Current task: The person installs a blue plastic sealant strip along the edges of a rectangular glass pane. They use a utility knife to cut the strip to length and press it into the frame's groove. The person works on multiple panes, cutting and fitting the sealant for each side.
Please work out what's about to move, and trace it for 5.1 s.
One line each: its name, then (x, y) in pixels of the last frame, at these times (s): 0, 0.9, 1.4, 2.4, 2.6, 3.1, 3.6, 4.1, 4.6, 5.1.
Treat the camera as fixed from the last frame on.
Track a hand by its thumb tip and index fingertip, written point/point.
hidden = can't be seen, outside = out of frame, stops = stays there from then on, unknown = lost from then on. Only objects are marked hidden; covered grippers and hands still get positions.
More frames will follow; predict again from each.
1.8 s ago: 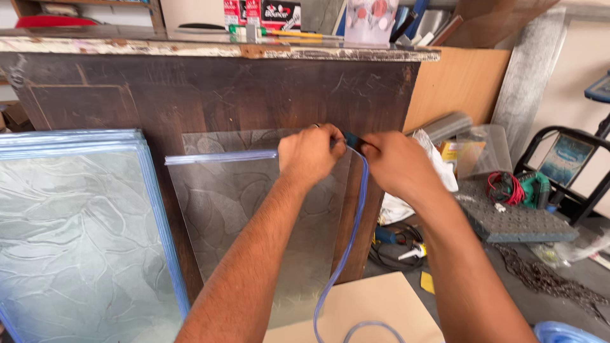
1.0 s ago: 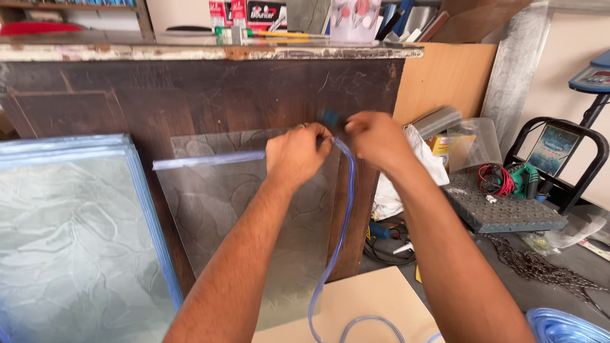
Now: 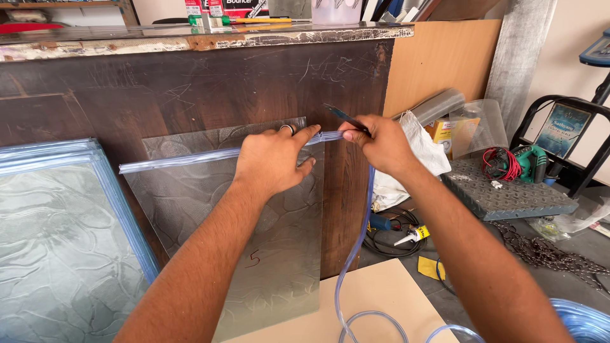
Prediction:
blue-black knife blade: (349, 120) (337, 141) (331, 170) (294, 181) (231, 212) (141, 317) outside (113, 334) (158, 313) (180, 290)
patterned glass pane marked 5: (234, 238) (229, 240) (229, 246) (229, 251) (217, 275) (211, 325) (236, 327) (226, 333) (222, 342) outside
blue plastic sealant strip: (364, 227) (326, 231) (312, 230) (311, 259) (200, 202) (239, 279) (192, 307) (120, 340) (171, 327) (189, 306)
left hand: (313, 162)/(316, 124) (305, 163)/(302, 133) (293, 164)/(290, 125) (160, 223)/(131, 220) (127, 283)/(100, 292) outside outside outside/(67, 333) outside/(86, 342) outside/(147, 330)
right hand: (346, 136)/(346, 130) (323, 154)/(316, 148) (317, 183)/(309, 178) (288, 182)/(289, 181) (248, 216)/(240, 205) (178, 300)/(158, 293) (134, 339)/(130, 336) (125, 337)/(137, 329) (171, 326)/(187, 324) (184, 304)/(196, 296)

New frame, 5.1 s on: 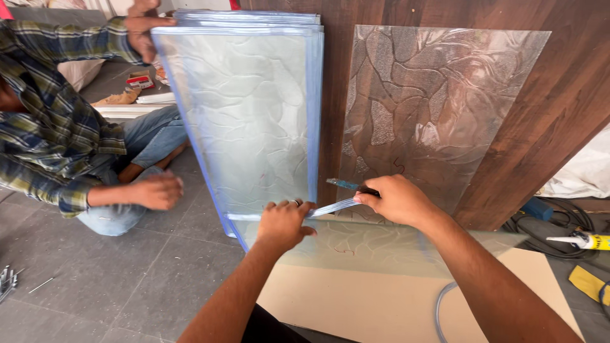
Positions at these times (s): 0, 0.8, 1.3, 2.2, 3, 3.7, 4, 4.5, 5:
blue-black knife blade: (353, 187) (364, 200) (350, 208) (392, 207) (424, 213) (449, 207) (438, 208) stops
blue plastic sealant strip: (351, 203) (351, 205) (352, 212) (362, 210) (393, 217) (415, 213) (419, 218) (382, 214) (381, 210)
left hand: (315, 235)/(311, 206) (295, 225)/(287, 207) (316, 232)/(309, 207) (348, 226)/(343, 203) (379, 231)/(376, 205) (400, 238)/(388, 214) (406, 232)/(406, 203) (328, 227)/(318, 188) (332, 224)/(326, 190)
right hand: (355, 199)/(361, 198) (359, 203)/(362, 196) (363, 212)/(365, 209) (418, 211)/(413, 203) (438, 219)/(442, 216) (449, 211)/(451, 207) (450, 215)/(451, 209) (450, 220)/(450, 213) (450, 216)/(448, 209)

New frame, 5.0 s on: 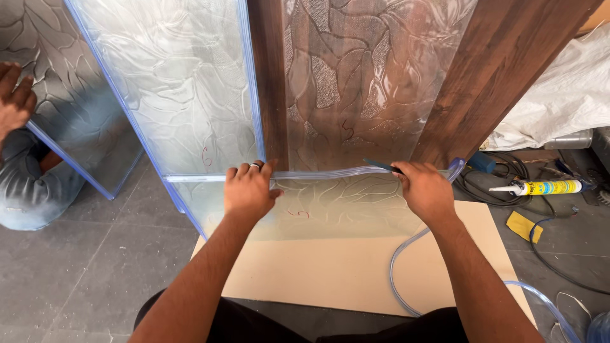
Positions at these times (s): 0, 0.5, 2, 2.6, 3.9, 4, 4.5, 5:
blue-black knife blade: (384, 166) (383, 163) (364, 173) (330, 174) (377, 178) (384, 174) (404, 182) (403, 179)
patterned glass pane marked 5: (319, 208) (315, 205) (301, 213) (242, 211) (255, 223) stops
blue plastic sealant strip: (329, 174) (329, 172) (312, 178) (249, 184) (273, 193) (273, 190) (279, 195) (283, 191)
left hand: (280, 194)/(271, 159) (305, 186)/(296, 152) (234, 198)/(220, 181) (323, 197)/(309, 176) (345, 204)/(348, 173) (343, 200)/(352, 170) (383, 206)/(371, 188) (380, 200)/(377, 173)
right hand: (397, 173)/(394, 167) (396, 172)/(394, 164) (383, 183)/(378, 172) (340, 182)/(344, 177) (403, 186)/(394, 175) (395, 183)/(394, 175) (403, 187)/(403, 178) (425, 187)/(413, 176)

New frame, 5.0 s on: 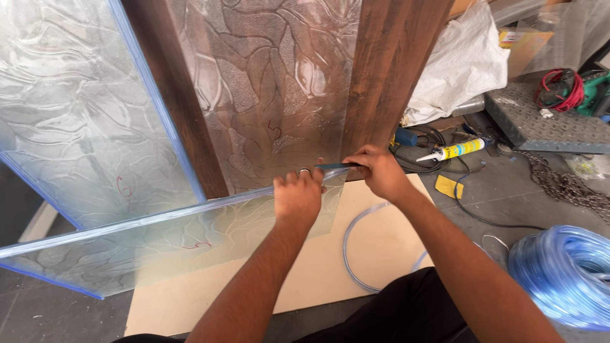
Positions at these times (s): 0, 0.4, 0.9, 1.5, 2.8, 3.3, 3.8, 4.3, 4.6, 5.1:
blue-black knife blade: (338, 166) (348, 168) (342, 176) (328, 143) (246, 150) (259, 144) (321, 145) (320, 148) (324, 144) (364, 166)
blue plastic sealant strip: (224, 202) (228, 206) (231, 200) (221, 206) (197, 209) (192, 210) (212, 198) (218, 199) (191, 208) (228, 203)
left hand: (322, 190)/(314, 165) (340, 189)/(329, 175) (336, 185)/(335, 158) (332, 191)/(323, 177) (273, 204)/(249, 193) (269, 202)/(249, 179) (196, 214)/(169, 195) (76, 258)/(44, 220) (269, 207)/(256, 181) (333, 178)/(331, 173)
right hand: (359, 168)/(347, 160) (358, 172)/(348, 164) (362, 176)/(349, 163) (323, 140)/(318, 138) (275, 165)/(268, 153) (277, 160)/(274, 157) (323, 155)/(318, 150) (321, 150)/(315, 152) (322, 147)/(320, 149) (371, 187)/(367, 180)

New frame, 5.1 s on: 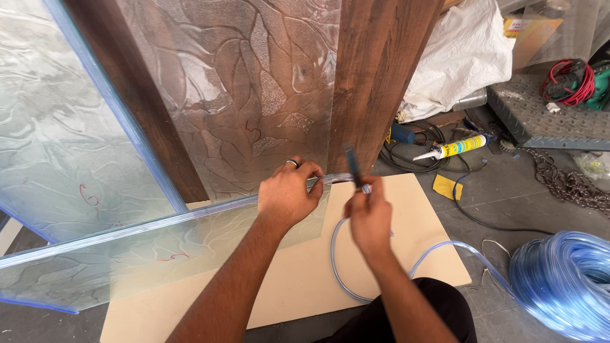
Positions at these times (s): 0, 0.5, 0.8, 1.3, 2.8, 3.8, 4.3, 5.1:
blue-black knife blade: (354, 169) (345, 172) (337, 167) (345, 172) (329, 181) (333, 192) (343, 159) (332, 186)
right hand: (361, 192)/(358, 184) (351, 192)/(355, 179) (348, 179)/(347, 170) (345, 183)/(351, 172) (338, 209)/(340, 211) (339, 217)/(344, 222) (349, 177)/(354, 174) (339, 213)/(345, 200)

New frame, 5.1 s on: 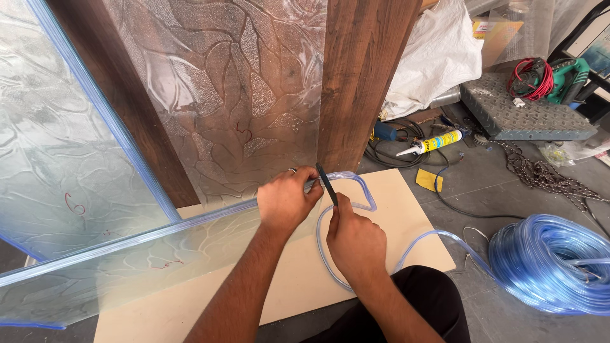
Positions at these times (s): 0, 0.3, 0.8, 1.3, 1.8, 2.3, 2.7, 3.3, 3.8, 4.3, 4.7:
blue-black knife blade: (327, 185) (326, 184) (322, 175) (323, 176) (334, 163) (346, 156) (328, 182) (328, 185) (365, 162) (341, 173) (332, 170)
left hand: (319, 182)/(312, 176) (317, 179)/(311, 174) (317, 178)/(310, 174) (319, 179)/(312, 176) (316, 183)/(311, 176) (319, 184)/(313, 178) (316, 181)/(312, 175) (316, 183)/(313, 176) (317, 199)/(312, 176) stops
right hand: (335, 210)/(339, 197) (335, 209)/(338, 198) (329, 198)/(334, 194) (332, 195)/(333, 187) (341, 183)/(345, 170) (351, 177)/(352, 164) (339, 201)/(341, 194) (336, 203)/(342, 197) (356, 178)/(353, 173) (340, 183)/(336, 177) (345, 179)/(341, 166)

